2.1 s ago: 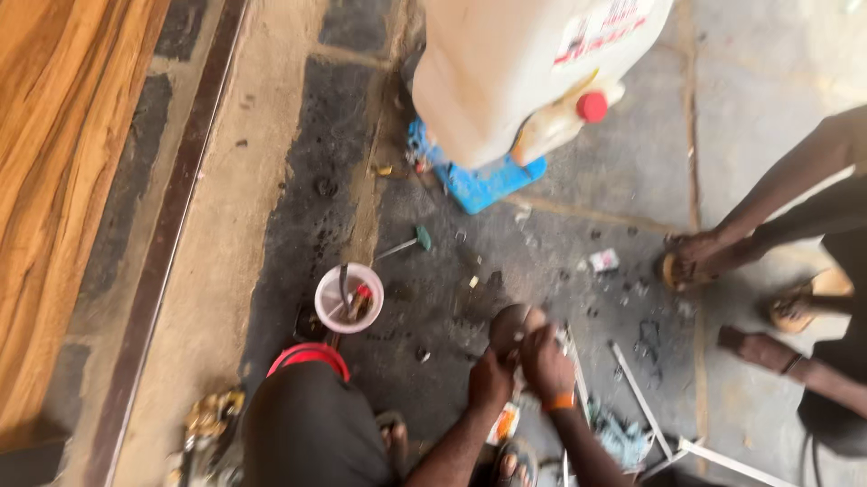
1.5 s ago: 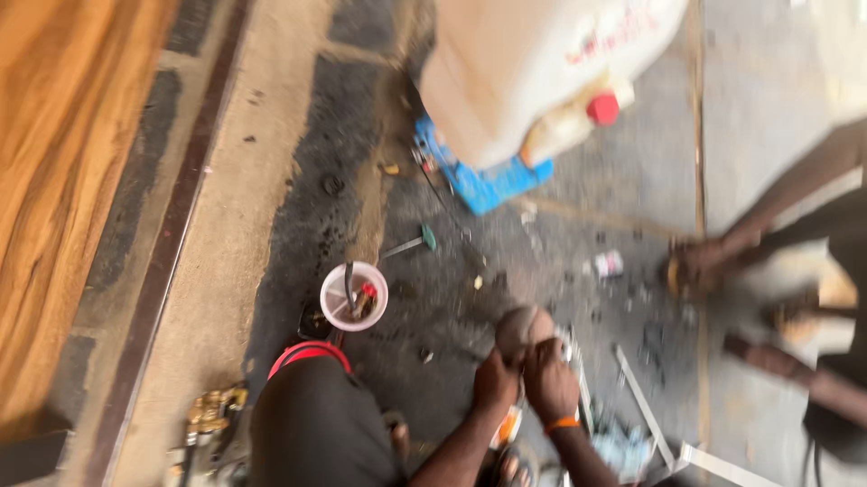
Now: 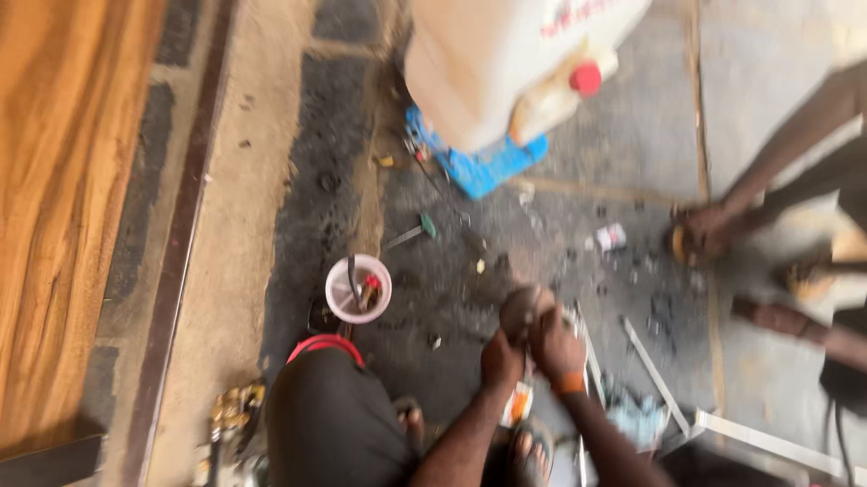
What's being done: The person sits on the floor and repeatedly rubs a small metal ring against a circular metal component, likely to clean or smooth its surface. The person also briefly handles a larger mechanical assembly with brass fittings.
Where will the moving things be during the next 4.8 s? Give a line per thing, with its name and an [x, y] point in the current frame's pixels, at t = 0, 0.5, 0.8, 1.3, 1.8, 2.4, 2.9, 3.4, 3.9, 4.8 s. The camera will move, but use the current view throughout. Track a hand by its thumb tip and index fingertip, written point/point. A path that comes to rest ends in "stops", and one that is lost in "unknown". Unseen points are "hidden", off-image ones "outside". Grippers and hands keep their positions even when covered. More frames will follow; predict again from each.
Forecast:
small metal ring: [546, 308] [543, 300] [544, 296] [534, 331] [543, 287] [542, 298] [543, 302] [548, 313] [549, 297] [548, 317]
right hand: [533, 318]/[545, 298] [535, 309]/[553, 296] [537, 302]/[555, 289] [532, 327]/[542, 301] [533, 309]/[543, 286] [539, 302]/[551, 298] [537, 298]/[551, 299] [527, 328]/[561, 305] [540, 297]/[561, 283] [536, 320]/[559, 310]

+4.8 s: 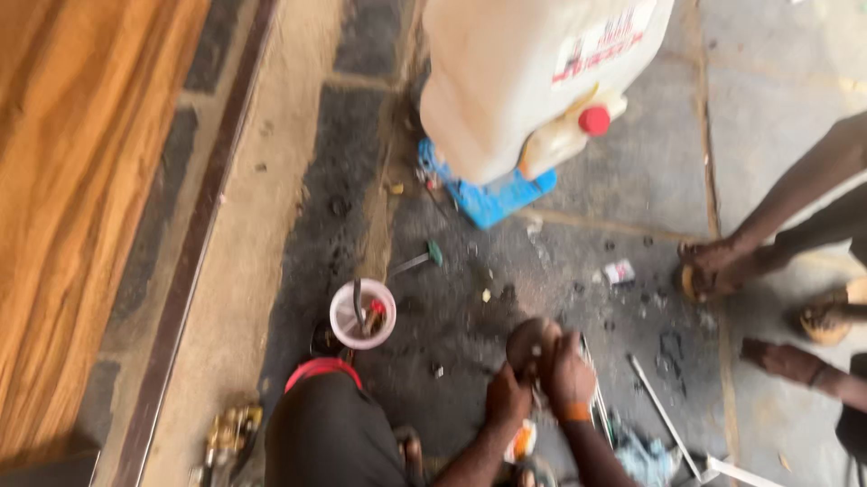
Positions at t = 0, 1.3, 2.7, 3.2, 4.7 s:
small metal ring: [554, 344] [567, 317] [560, 339] [573, 321] [554, 362]
right hand: [543, 346]/[566, 336] [555, 317]/[583, 306] [547, 350]/[561, 322] [562, 322]/[580, 309] [548, 354]/[566, 337]

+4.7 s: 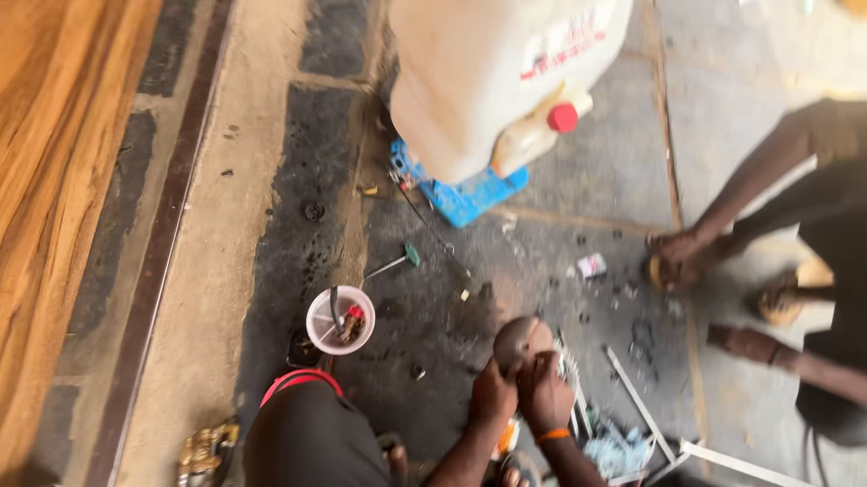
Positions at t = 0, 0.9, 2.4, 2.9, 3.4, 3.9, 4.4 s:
small metal ring: [535, 360] [546, 325] [545, 350] [582, 346] [689, 483] outside [622, 473]
right hand: [529, 352]/[544, 334] [542, 327]/[557, 321] [538, 347]/[554, 343] [589, 332]/[589, 348] outside/[664, 445] outside [629, 464]/[607, 442]

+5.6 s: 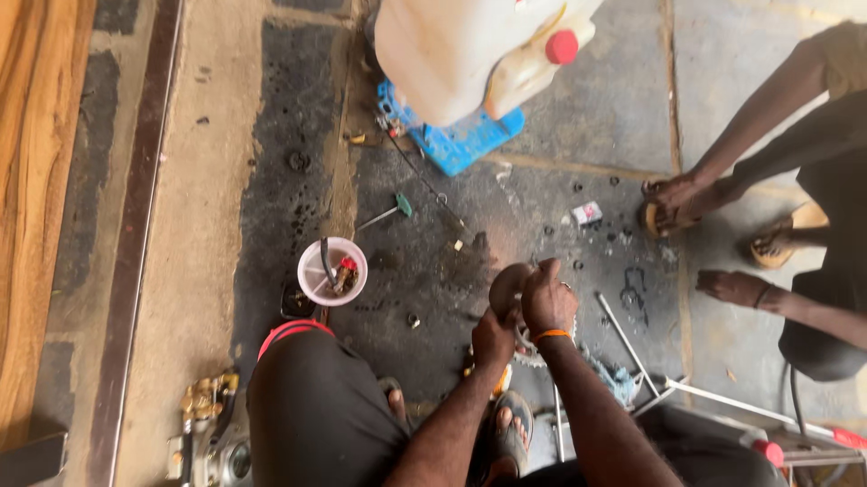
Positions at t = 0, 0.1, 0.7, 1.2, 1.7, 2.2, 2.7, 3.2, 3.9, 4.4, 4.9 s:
small metal ring: [536, 276] [536, 315] [539, 297] [534, 279] [534, 333] [548, 271] [542, 316] [569, 325] [678, 475] outside outside
brown abrasive disc: [515, 292] [521, 303] [522, 294] [515, 290] [523, 321] [528, 287] [534, 303] [529, 311] [545, 323] [615, 414] [615, 414]
left hand: [516, 324]/[503, 327] [519, 307]/[500, 309] [518, 306]/[505, 305] [514, 319]/[502, 317] [517, 315]/[501, 309] [522, 316]/[512, 318] [526, 306]/[513, 311] [516, 318]/[506, 320] [513, 311]/[486, 314] [616, 432]/[592, 435] outside
right hand: [530, 290]/[552, 281] [524, 303]/[551, 287] [529, 309]/[544, 295] [526, 283]/[545, 277] [526, 298]/[548, 283] [543, 266]/[557, 260] [541, 274]/[562, 267] [571, 313]/[565, 310] outside/[672, 421] outside/[670, 480] outside

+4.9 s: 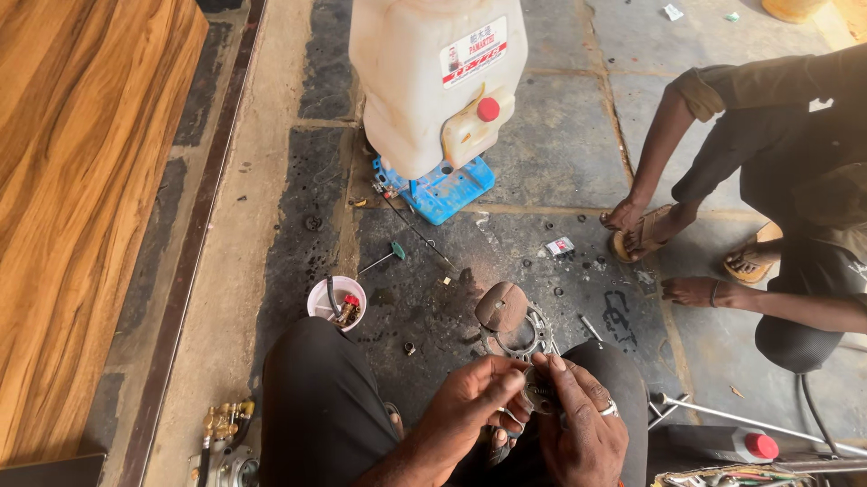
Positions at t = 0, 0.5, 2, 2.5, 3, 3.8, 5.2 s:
small metal ring: [542, 388] [498, 364] [492, 292] [493, 298] [494, 287] [491, 289] [501, 276]
brown abrasive disc: [501, 307] [501, 307] [480, 297] [478, 294] [477, 291] [472, 303] [484, 285]
left hand: [509, 368]/[526, 380] [491, 353]/[493, 350] [482, 316]/[480, 319] [479, 308]/[476, 308] [480, 311]/[476, 311] [474, 321]/[474, 327] [485, 308]/[483, 310]
right hand: [540, 386]/[558, 356] [591, 410]/[654, 383] [487, 289]/[499, 287] [486, 296]/[498, 290] [485, 299]/[500, 285] [485, 287]/[498, 283] [495, 286]/[510, 281]

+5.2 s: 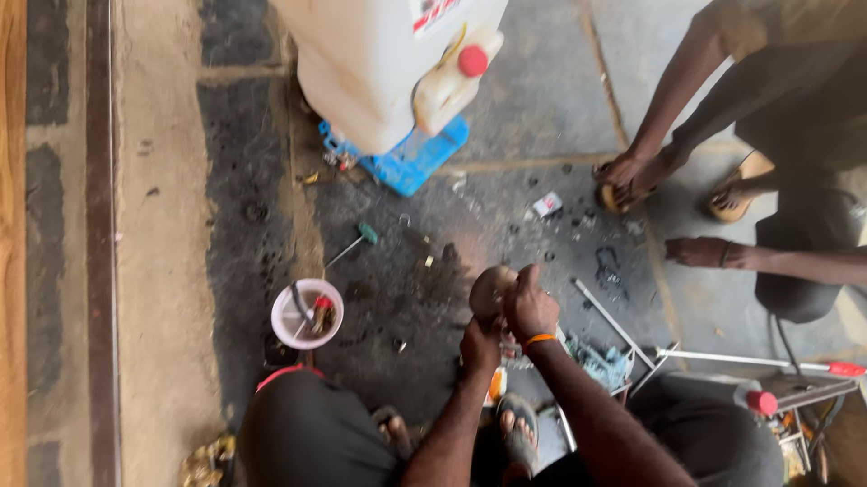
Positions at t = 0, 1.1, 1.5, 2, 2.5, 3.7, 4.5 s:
small metal ring: [516, 285] [516, 334] [525, 291] [520, 323] [550, 318] [521, 327] [519, 304]
brown abrasive disc: [496, 295] [497, 328] [499, 307] [502, 306] [499, 310] [503, 317] [501, 305]
right hand: [511, 299]/[526, 290] [513, 282]/[522, 276] [516, 290]/[528, 291] [517, 312]/[527, 304] [551, 317]/[541, 300] [508, 313]/[519, 293] [515, 316]/[527, 294]

